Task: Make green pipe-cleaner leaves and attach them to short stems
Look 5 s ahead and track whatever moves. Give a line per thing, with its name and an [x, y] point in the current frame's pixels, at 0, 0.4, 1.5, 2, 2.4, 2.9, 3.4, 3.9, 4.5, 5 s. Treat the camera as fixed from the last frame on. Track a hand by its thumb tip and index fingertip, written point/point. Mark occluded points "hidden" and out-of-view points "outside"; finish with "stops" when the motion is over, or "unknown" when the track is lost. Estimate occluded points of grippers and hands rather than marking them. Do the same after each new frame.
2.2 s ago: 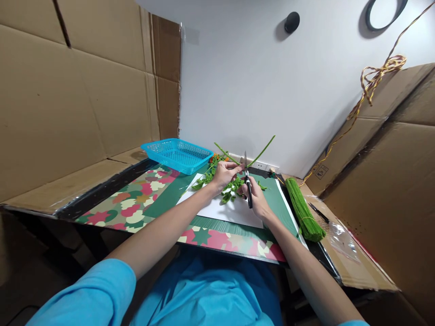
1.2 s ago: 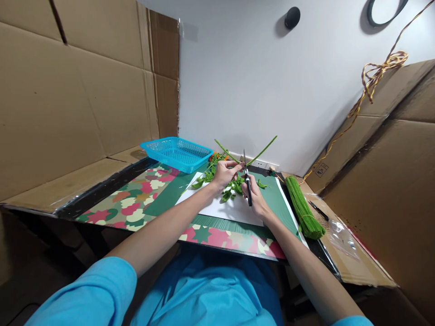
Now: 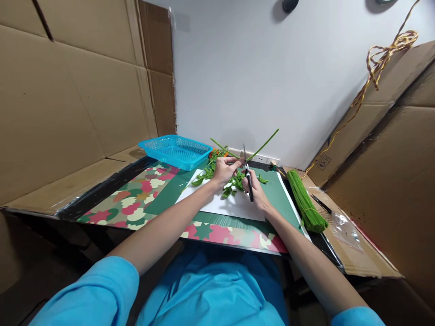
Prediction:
green pipe cleaner: [228, 152] [228, 153] [231, 149] [229, 149] [228, 149] [234, 143] [236, 141] [245, 152] [241, 154] [240, 155]
left hand: [248, 159]/[243, 166] [249, 159]/[244, 166] [250, 161]/[244, 167] [250, 161]/[242, 169] [247, 159]/[242, 166] [238, 156]/[239, 154] [238, 151]/[231, 155] [243, 157]/[238, 157] stops

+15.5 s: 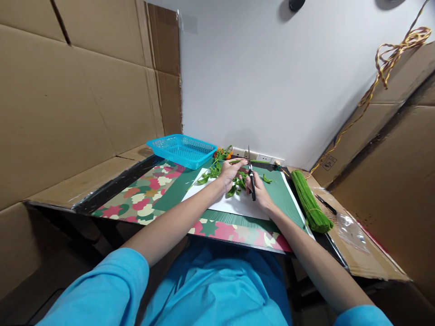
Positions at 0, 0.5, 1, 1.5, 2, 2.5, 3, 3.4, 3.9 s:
green pipe cleaner: [247, 161] [247, 162] [248, 161] [248, 161] [248, 161] [248, 162] [248, 162] [247, 161] [238, 159]

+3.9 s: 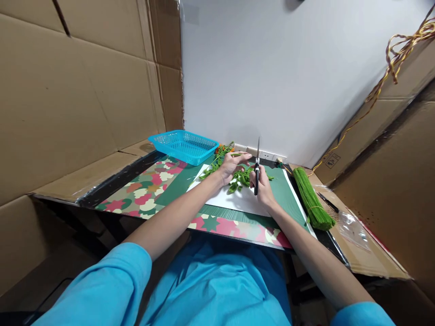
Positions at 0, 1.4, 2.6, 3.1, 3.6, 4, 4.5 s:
green pipe cleaner: [239, 155] hidden [257, 178] [257, 179] [258, 182] stops
left hand: [253, 157]/[249, 156] [253, 176]/[254, 177] [264, 182]/[261, 175] [262, 183]/[261, 175] [261, 187]/[260, 178] [262, 189]/[261, 183] [263, 186]/[261, 184]

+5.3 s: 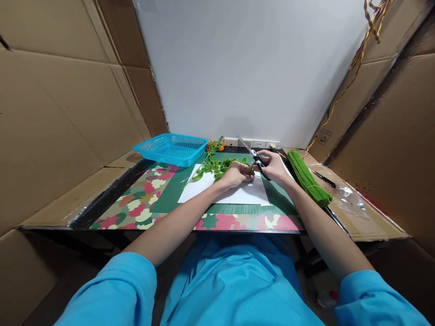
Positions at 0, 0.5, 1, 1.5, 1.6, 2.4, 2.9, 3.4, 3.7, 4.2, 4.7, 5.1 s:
black-handled scissors: [257, 158] [259, 155] [251, 160] [246, 166] [249, 162] [257, 152] [252, 156] [246, 163] [249, 159] [244, 166] stops
left hand: [255, 180]/[253, 178] [259, 176]/[253, 175] [225, 153]/[222, 150] [237, 160]/[230, 168] [235, 155]/[229, 162] [245, 159]/[247, 159] [232, 145]/[235, 148] [229, 142]/[228, 146] [234, 146]/[230, 146] [236, 148]/[232, 147] stops
right hand: [252, 168]/[254, 158] [252, 162]/[256, 154] [246, 172]/[252, 164] [245, 176]/[247, 168] [247, 174]/[250, 166] [246, 163]/[252, 156] [244, 162]/[244, 160] [238, 170]/[236, 166] [240, 165]/[241, 162] [235, 171]/[239, 170] [233, 173]/[239, 172] [233, 174]/[239, 173]

